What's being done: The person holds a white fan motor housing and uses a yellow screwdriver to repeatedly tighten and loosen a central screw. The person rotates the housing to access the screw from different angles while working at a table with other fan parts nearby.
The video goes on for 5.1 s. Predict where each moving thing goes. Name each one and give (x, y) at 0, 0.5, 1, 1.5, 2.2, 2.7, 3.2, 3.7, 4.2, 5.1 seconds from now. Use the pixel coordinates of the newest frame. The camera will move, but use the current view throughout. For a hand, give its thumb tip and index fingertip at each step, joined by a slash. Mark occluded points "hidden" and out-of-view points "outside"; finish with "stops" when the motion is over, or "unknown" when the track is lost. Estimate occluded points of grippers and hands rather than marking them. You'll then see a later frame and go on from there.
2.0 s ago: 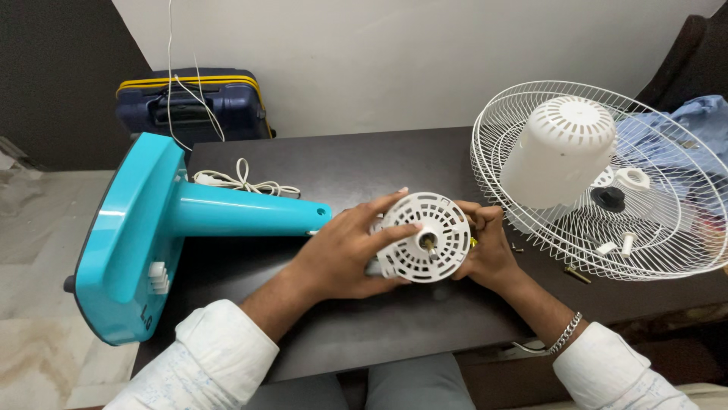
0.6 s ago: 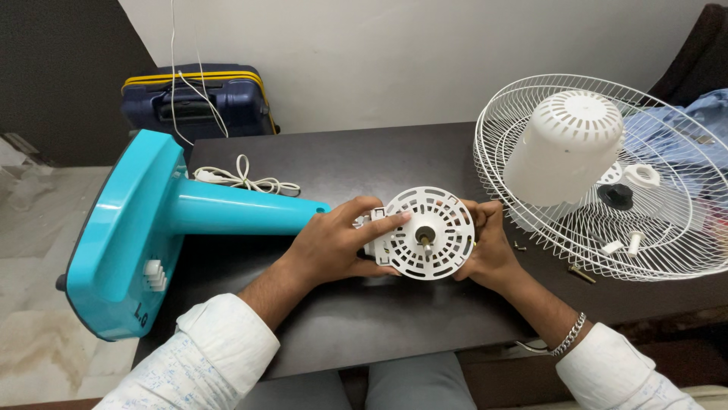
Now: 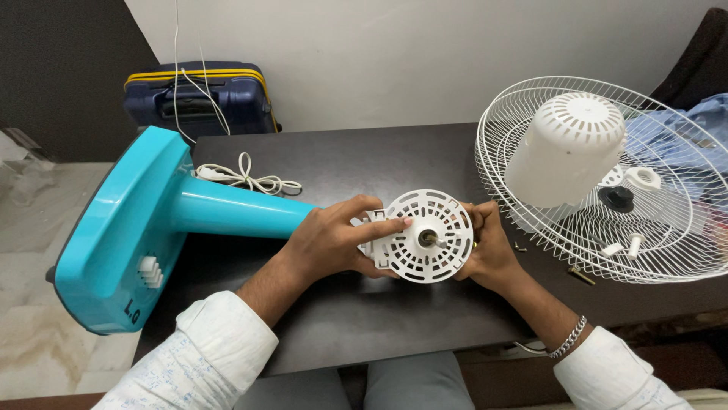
yellow screwdriver: (475, 239) (477, 238) (482, 235) (482, 238) (486, 237) (501, 254) stops
right hand: (442, 264)/(468, 221) (436, 267)/(459, 216) (437, 263)/(471, 227) (441, 267)/(469, 226) (495, 209)/(485, 215) (516, 189)/(496, 169) (447, 231)/(439, 220) (439, 222)/(435, 215) (431, 220)/(428, 213) (429, 228)/(427, 211)

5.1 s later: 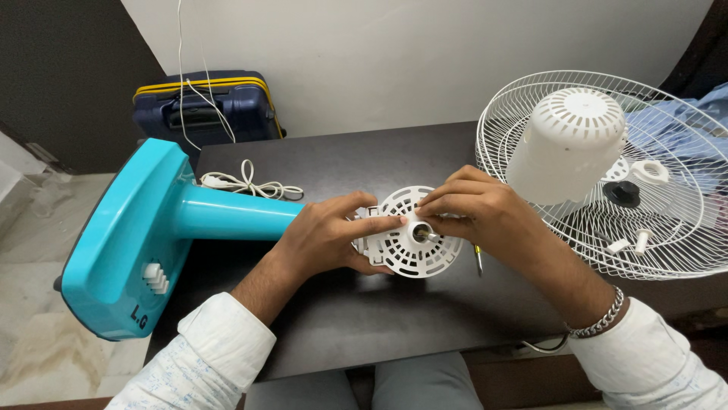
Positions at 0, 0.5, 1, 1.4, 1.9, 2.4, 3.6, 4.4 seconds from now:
right hand: (424, 228)/(421, 211) (426, 225)/(420, 209) (423, 222)/(423, 208) (421, 224)/(415, 207) (424, 225)/(419, 210) (424, 223)/(414, 206) (465, 181)/(469, 168) (435, 221)/(426, 203)

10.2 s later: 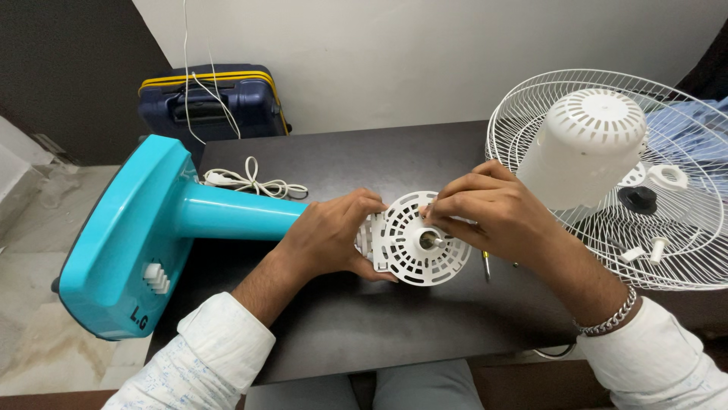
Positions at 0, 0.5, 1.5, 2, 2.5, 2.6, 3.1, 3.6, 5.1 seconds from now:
right hand: (432, 230)/(433, 217) (433, 229)/(433, 217) (480, 203)/(486, 181) (433, 297)/(454, 170) (428, 296)/(452, 191) (427, 296)/(452, 192) (423, 297)/(445, 193) (423, 295)/(440, 192) (424, 293)/(435, 207)

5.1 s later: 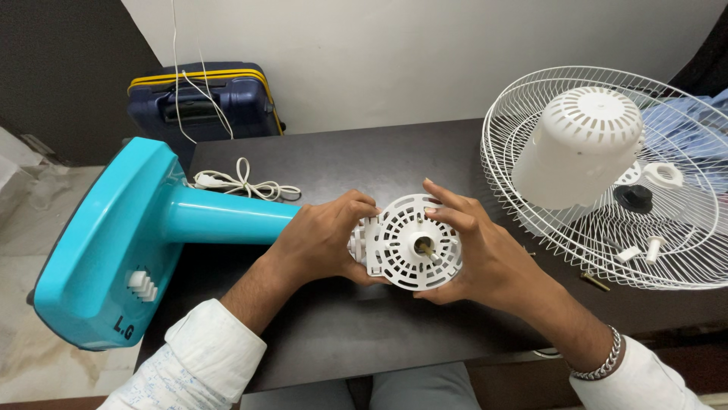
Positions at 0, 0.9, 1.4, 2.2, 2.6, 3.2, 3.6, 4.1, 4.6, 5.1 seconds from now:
yellow screwdriver: (479, 241) (479, 241) (479, 241) (498, 212) (527, 247) (473, 246) (471, 248) (463, 234) (449, 228) (449, 223)
right hand: (419, 297)/(430, 209) (420, 299)/(428, 211) (488, 222)/(503, 191) (488, 224)/(494, 184) (498, 240)/(507, 215) (456, 251)/(460, 224) (453, 252)/(460, 226) (440, 246)/(480, 210) (440, 258)/(455, 216) (442, 252)/(451, 206)

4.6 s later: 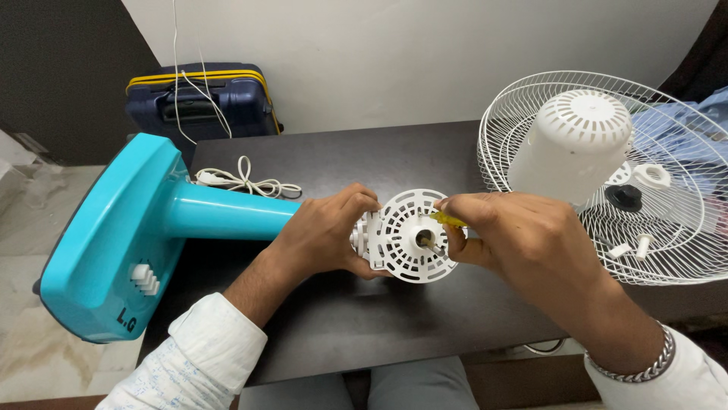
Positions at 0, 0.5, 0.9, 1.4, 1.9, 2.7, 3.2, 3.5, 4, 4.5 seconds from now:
yellow screwdriver: (450, 220) (450, 215) (450, 217) (448, 219) (447, 218) (447, 224) (456, 212) (434, 222) (444, 234) (445, 233)
right hand: (440, 250)/(455, 209) (443, 244)/(452, 199) (441, 248)/(452, 200) (440, 246)/(452, 206) (440, 249)/(451, 206) (436, 248)/(449, 209) (432, 240)/(430, 203) (432, 245)/(439, 213) (437, 265)/(434, 245) (427, 247)/(442, 218)

